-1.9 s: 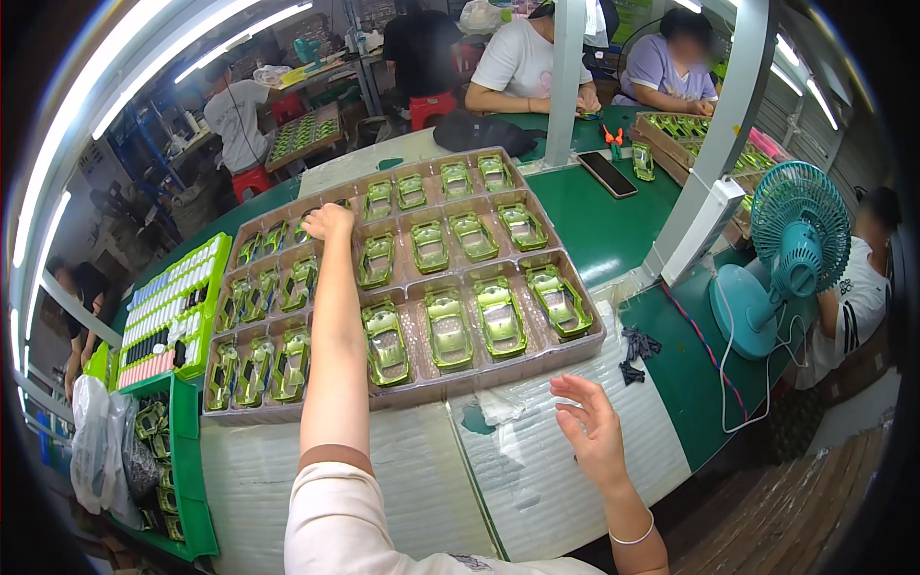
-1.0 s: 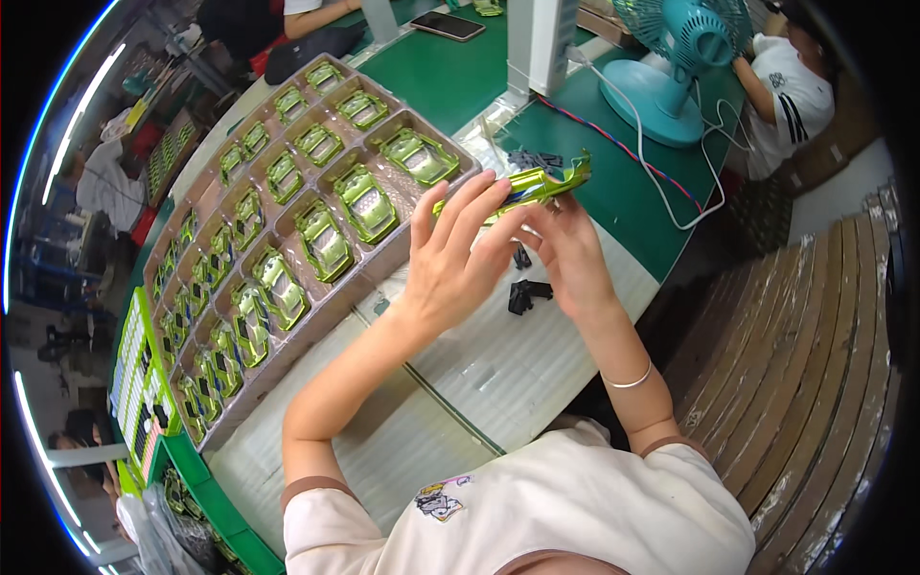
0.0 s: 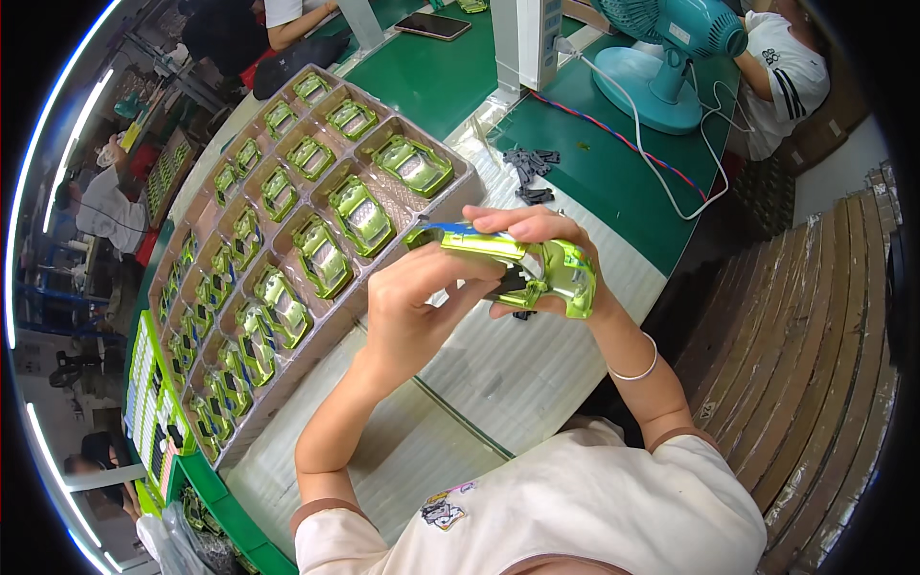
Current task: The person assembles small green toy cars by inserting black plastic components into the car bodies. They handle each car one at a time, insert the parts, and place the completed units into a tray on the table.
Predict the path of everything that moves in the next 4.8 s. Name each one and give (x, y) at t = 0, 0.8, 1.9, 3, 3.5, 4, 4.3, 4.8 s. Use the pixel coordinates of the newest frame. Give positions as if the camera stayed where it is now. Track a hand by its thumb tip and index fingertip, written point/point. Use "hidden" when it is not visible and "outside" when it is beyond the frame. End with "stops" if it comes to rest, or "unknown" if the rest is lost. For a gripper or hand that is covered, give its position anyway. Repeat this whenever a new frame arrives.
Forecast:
green toy car body: (515, 264) (509, 281) (517, 257) (548, 292) (557, 297) (555, 294) (557, 295) (564, 298)
small black plastic part: (509, 282) (520, 303) hidden hidden hidden hidden hidden hidden
left hand: (490, 282)/(490, 272) (495, 314)/(505, 299) (483, 310)/(460, 239) (523, 334)/(509, 258) (534, 338)/(514, 263) stops
right hand: (495, 316)/(507, 234) (489, 328)/(500, 254) (591, 251)/(518, 160) (515, 281)/(537, 255) (546, 280)/(542, 256) (533, 279)/(533, 253) (525, 277)/(532, 258) (509, 293)/(541, 255)

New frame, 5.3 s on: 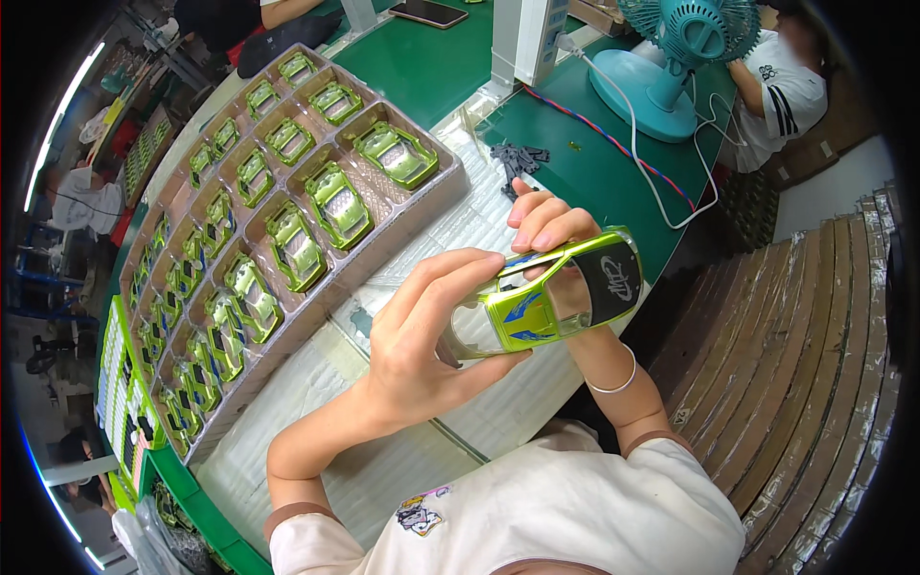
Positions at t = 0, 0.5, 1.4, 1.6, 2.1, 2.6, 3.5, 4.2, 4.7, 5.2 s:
green toy car body: (540, 299) (505, 200) (558, 199) (504, 258) (509, 260) (491, 237) (493, 243) (507, 252) (504, 249) (486, 251)
small black plastic part: hidden hidden (453, 234) (493, 281) (502, 290) (483, 213) (482, 218) (474, 241) (475, 230) (472, 226)
left hand: (514, 346)/(498, 259) (459, 261)/(475, 235) (442, 236)/(450, 218) (473, 273)/(478, 260) (479, 309)/(485, 280) (459, 229)/(460, 207) (468, 233)/(458, 225) (483, 240)/(472, 230) (479, 236)/(467, 224) (467, 234)/(452, 226)
right hand: (513, 278)/(533, 244) (517, 223)/(490, 166) (526, 243)/(587, 158) (490, 303)/(515, 230) (495, 309)/(523, 222) (480, 289)/(499, 189) (472, 294)/(502, 207) (477, 306)/(505, 214) (474, 300)/(500, 212) (460, 298)/(480, 214)

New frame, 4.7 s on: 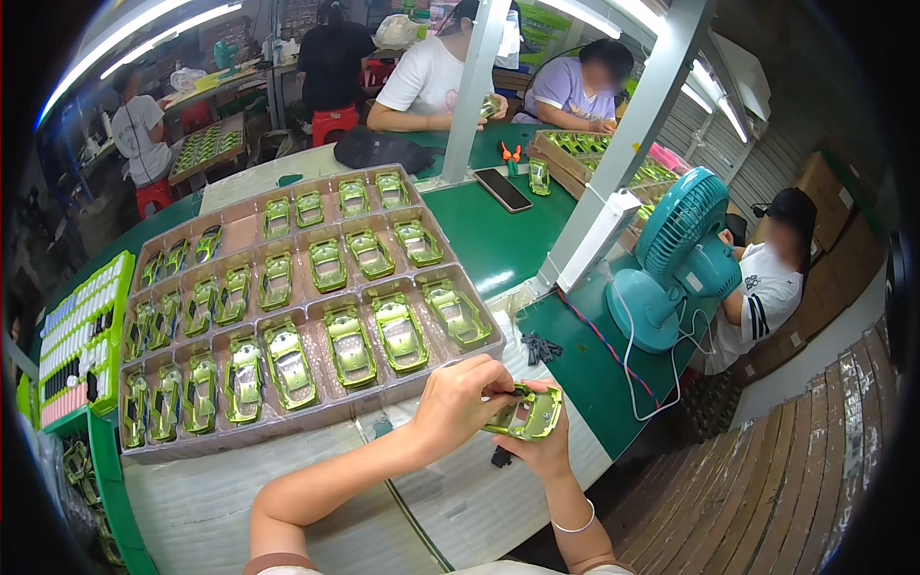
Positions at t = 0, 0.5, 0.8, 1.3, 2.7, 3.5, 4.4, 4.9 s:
green toy car body: (520, 411) (507, 409) (496, 406) (498, 407) (516, 399) (511, 399) (500, 397) (469, 415)
left hand: (507, 397)/(503, 387) (497, 393)/(491, 384) (484, 390)/(479, 379) (491, 392)/(484, 379) (497, 388)/(487, 376) (496, 390)/(477, 390) (489, 379)/(514, 354) (498, 396)/(502, 383)
right hand: (488, 441)/(524, 384) (475, 438)/(513, 382) (470, 435)/(508, 381) (475, 434)/(513, 381) (494, 430)/(522, 374) (490, 430)/(516, 381) (482, 428)/(521, 366) (503, 411)/(523, 388)

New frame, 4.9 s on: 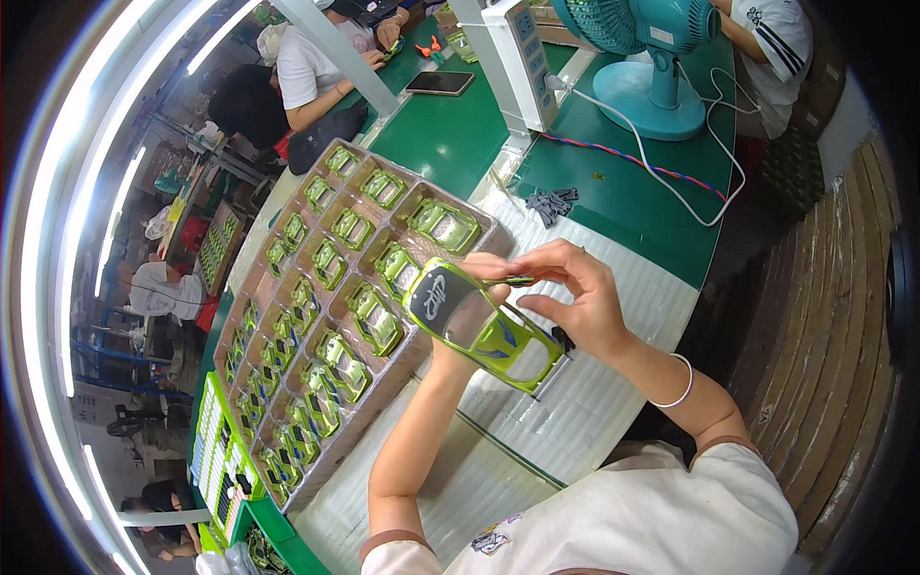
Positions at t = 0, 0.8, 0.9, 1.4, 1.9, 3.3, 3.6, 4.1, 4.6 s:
green toy car body: (483, 326) (503, 340) (503, 340) (503, 336) (516, 328) (525, 270) (550, 247) (382, 217) (258, 288)
left hand: (507, 289)/(500, 275) (526, 304)/(514, 291) (527, 305)/(514, 291) (528, 308)/(515, 294) (542, 300)/(533, 282) (507, 289)/(482, 241) (552, 317)/(506, 236) (394, 262)/(349, 233) (266, 279)/(251, 297)
right hand: (522, 303)/(523, 268) (525, 304)/(535, 287) (526, 305)/(534, 286) (530, 300)/(539, 286) (539, 301)/(546, 282) (517, 330)/(517, 240) (536, 298)/(543, 218) (531, 289)/(537, 215) (538, 275)/(533, 238)

